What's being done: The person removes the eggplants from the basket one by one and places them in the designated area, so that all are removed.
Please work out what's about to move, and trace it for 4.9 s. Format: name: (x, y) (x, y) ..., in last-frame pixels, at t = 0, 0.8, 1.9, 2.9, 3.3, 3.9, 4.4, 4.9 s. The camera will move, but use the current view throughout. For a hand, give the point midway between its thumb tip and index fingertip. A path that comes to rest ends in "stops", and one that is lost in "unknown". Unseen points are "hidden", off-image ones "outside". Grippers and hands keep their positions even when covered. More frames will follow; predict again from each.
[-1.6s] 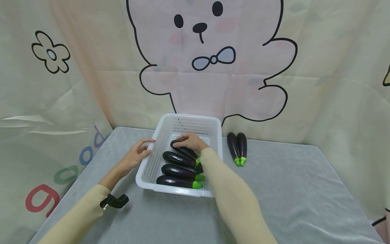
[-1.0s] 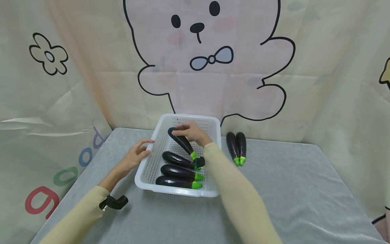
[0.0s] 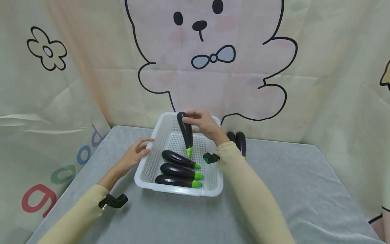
dark purple eggplant with green stem: (186, 132) (198, 129) (214, 133) (251, 138) (260, 144) (263, 150) (261, 151) (259, 149)
right hand: (185, 118) (200, 114) (220, 117) (260, 122) (268, 129) (271, 135) (269, 137) (267, 135)

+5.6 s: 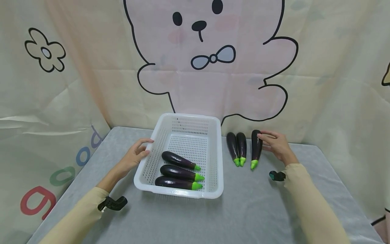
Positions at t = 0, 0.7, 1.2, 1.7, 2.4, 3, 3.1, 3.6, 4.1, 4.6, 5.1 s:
right hand: (263, 134) (259, 133) (262, 136) (267, 134) (257, 129) (242, 128) (240, 127) (231, 124) (215, 121) (200, 121) (194, 119)

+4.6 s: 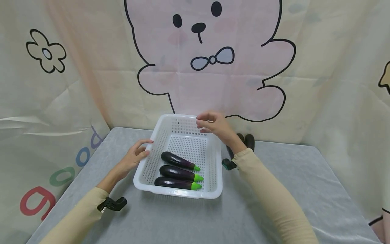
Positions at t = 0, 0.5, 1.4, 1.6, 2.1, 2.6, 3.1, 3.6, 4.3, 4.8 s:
dark purple eggplant with green stem: (179, 161) (179, 161) (179, 161) (179, 161) (179, 161) (179, 161) (179, 161) (179, 159) (177, 151) (176, 144)
right hand: (200, 122) (193, 120) (173, 132) (169, 138) (168, 149) (168, 152) (166, 156) (167, 151) (169, 138) (172, 129)

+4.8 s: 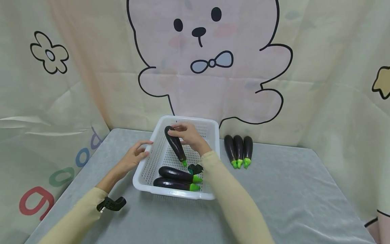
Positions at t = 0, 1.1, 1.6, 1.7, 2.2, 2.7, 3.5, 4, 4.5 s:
dark purple eggplant with green stem: (176, 145) (188, 139) (196, 137) (198, 137) (210, 135) (225, 137) (247, 148) (258, 155) (265, 158)
right hand: (171, 130) (189, 122) (198, 119) (201, 119) (216, 118) (233, 120) (253, 131) (265, 139) (272, 143)

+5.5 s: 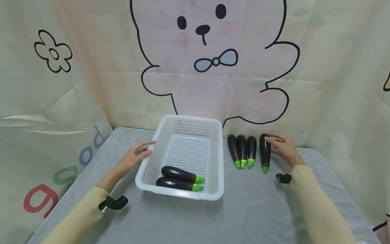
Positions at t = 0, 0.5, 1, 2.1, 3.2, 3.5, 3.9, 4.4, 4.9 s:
right hand: (270, 136) (269, 137) (270, 137) (266, 129) (239, 119) (230, 116) (216, 114) (204, 112) (194, 116)

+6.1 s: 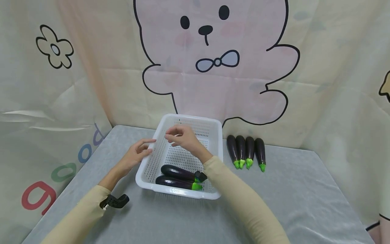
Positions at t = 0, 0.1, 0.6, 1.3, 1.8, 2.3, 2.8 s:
right hand: (167, 136) (166, 138) (163, 146) (166, 151) (168, 157) (168, 165) (167, 170)

